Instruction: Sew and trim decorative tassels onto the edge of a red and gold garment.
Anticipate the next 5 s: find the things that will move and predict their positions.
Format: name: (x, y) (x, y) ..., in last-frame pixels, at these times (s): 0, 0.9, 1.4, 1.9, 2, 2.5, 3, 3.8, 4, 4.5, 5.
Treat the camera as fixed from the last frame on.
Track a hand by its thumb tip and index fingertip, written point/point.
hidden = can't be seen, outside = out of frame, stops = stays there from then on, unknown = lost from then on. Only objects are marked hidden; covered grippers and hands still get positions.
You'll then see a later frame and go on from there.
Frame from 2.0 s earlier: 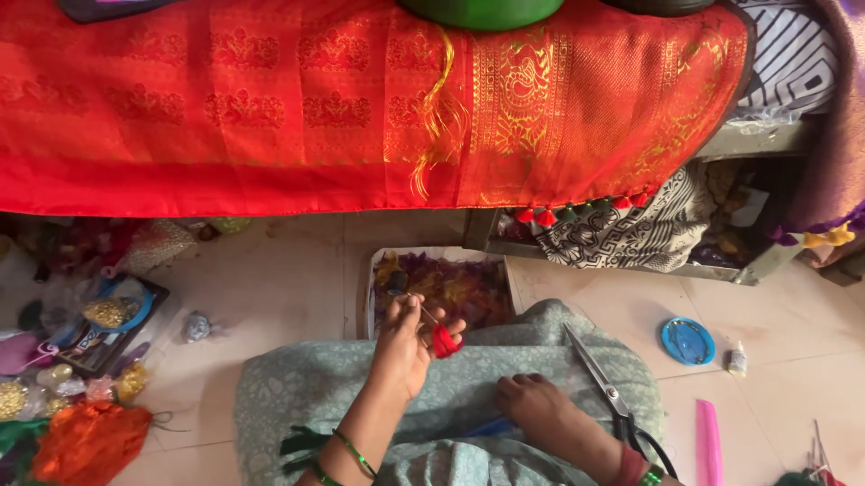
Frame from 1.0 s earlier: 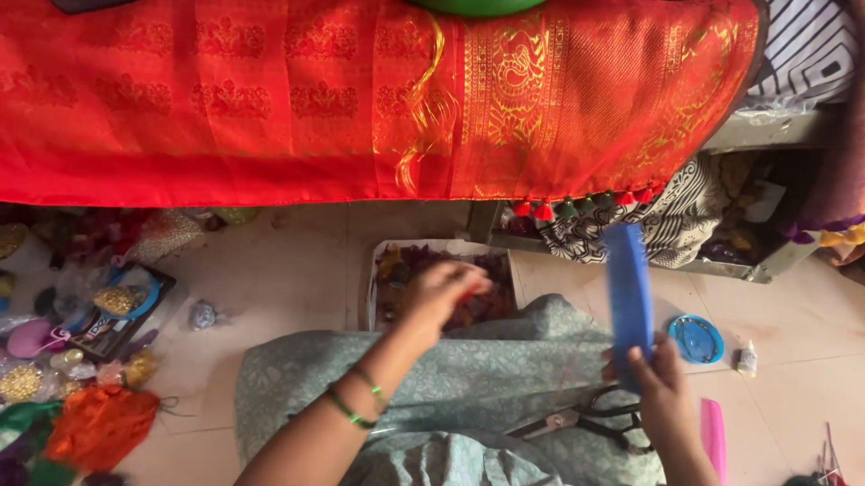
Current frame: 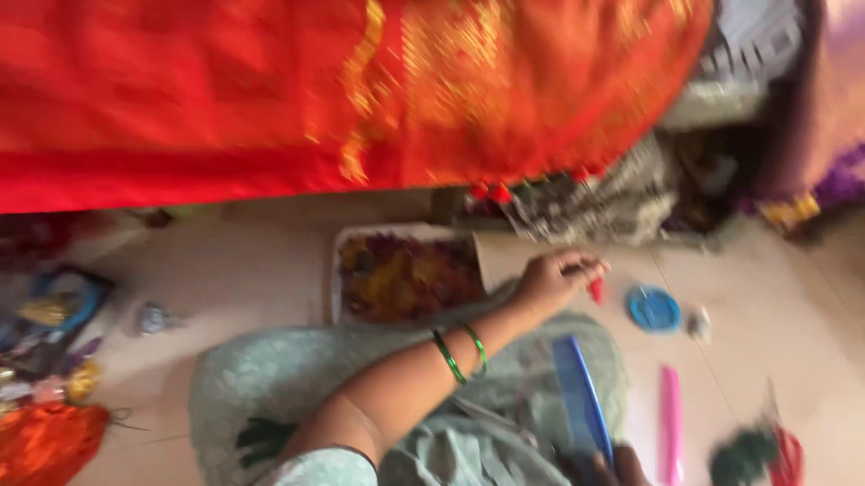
red thread tassel: (596, 288) (572, 360) (484, 305) (474, 353) (492, 366) (489, 288) (463, 268) (463, 276) (461, 276) (457, 291) (456, 288)
blue comb: (576, 365) (599, 347) (639, 308) (509, 398) stops
red and gold saree: (331, 94) (331, 94) (331, 94) (331, 94) (331, 94) (331, 94) (318, 143) (325, 160) (326, 159) (324, 169) (333, 170)
left hand: (602, 273)/(605, 273) (552, 366)/(552, 366) (469, 298)/(470, 299) (471, 325)/(470, 319) (483, 331)/(481, 322) (459, 314)/(459, 312) (433, 224)/(441, 219) (446, 245)/(442, 216) (446, 243)/(443, 222) (461, 214)/(459, 206) (440, 222)/(458, 230)

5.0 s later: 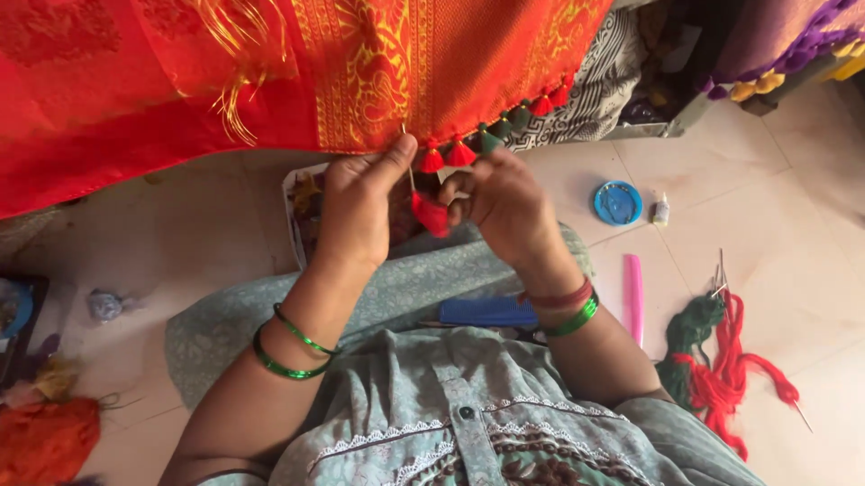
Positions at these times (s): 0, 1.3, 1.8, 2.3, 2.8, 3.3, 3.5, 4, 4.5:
red thread tassel: (430, 213) (412, 190) (423, 195) (430, 188) (425, 187) (432, 187) (437, 185) (436, 163) (429, 172)
red and gold saree: (264, 78) (234, 46) (235, 79) (240, 63) (233, 52) (243, 57) (245, 54) (237, 57) (250, 61)
sewing needle: (409, 165) hidden (454, 139) (467, 131) (471, 127) (475, 123) (476, 121) (477, 123) (506, 108)
left hand: (405, 139)/(427, 148) (408, 147)/(430, 161) (418, 155)/(437, 157) (422, 150)/(438, 142) (415, 144)/(430, 153) (428, 142)/(445, 131) (429, 142)/(449, 136) (420, 144)/(439, 153) (424, 148)/(441, 150)
right hand: (480, 165)/(465, 161) (428, 141)/(422, 133) (473, 117)/(478, 118) (474, 117)/(482, 118) (467, 113)/(471, 113) (482, 121)/(491, 119) (488, 110)/(494, 111) (491, 110)/(486, 111) (540, 82)/(555, 86)

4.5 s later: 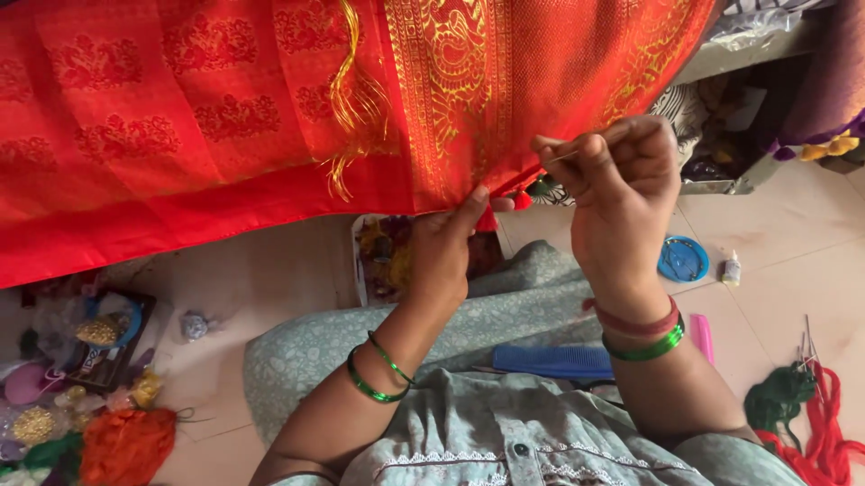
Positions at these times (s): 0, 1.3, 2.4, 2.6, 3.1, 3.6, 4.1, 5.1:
red thread tassel: (487, 216) (489, 203) (482, 203) (479, 206) (480, 207) (480, 199) (484, 214) (487, 190)
blue comb: (557, 362) (557, 362) (557, 362) (561, 391) (563, 392) (617, 310) (638, 285) (503, 374)
red and gold saree: (322, 115) (336, 110) (303, 97) (300, 96) (304, 92) (298, 90) (309, 93) (321, 76)
sewing needle: (562, 157) hidden hidden hidden (494, 303) (494, 303) (494, 303) (507, 255)
left hand: (481, 193)/(497, 194) (479, 199)/(487, 185) (484, 186)/(484, 169) (481, 183)/(480, 161) (488, 176)/(496, 177) (488, 181)/(494, 187) (486, 181)/(495, 188) (482, 204)/(492, 202)
right hand: (597, 134)/(612, 138) (495, 207)/(487, 212) (529, 355)/(522, 320) (548, 392)/(534, 358) (557, 286)/(529, 256) (530, 258)/(493, 238) (542, 249)/(505, 247) (498, 163)/(491, 172)

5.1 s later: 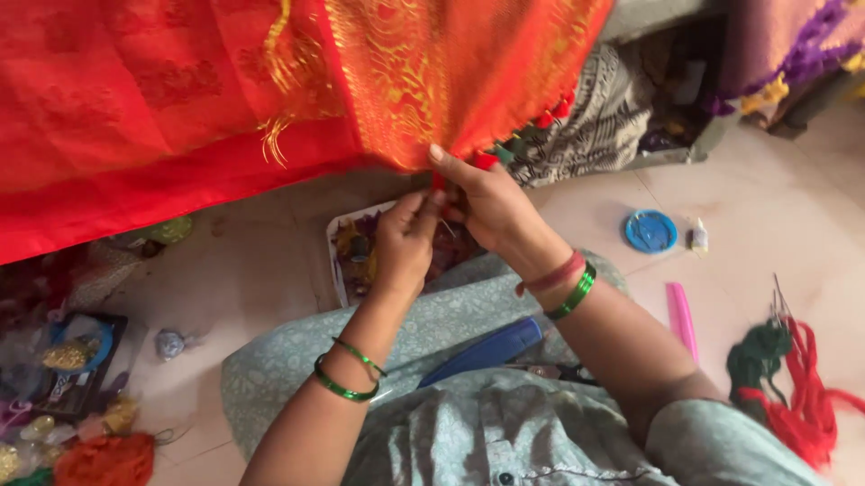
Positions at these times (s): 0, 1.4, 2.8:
red thread tassel: (439, 182) (447, 200) (430, 198)
red and gold saree: (264, 88) (260, 98) (271, 106)
sewing needle: (449, 227) hidden (492, 196)
left hand: (436, 196)/(447, 194) (439, 176)/(448, 177) (413, 172)/(420, 174)
right hand: (446, 155)/(441, 165) (465, 168)/(478, 160) (585, 185)/(571, 189)

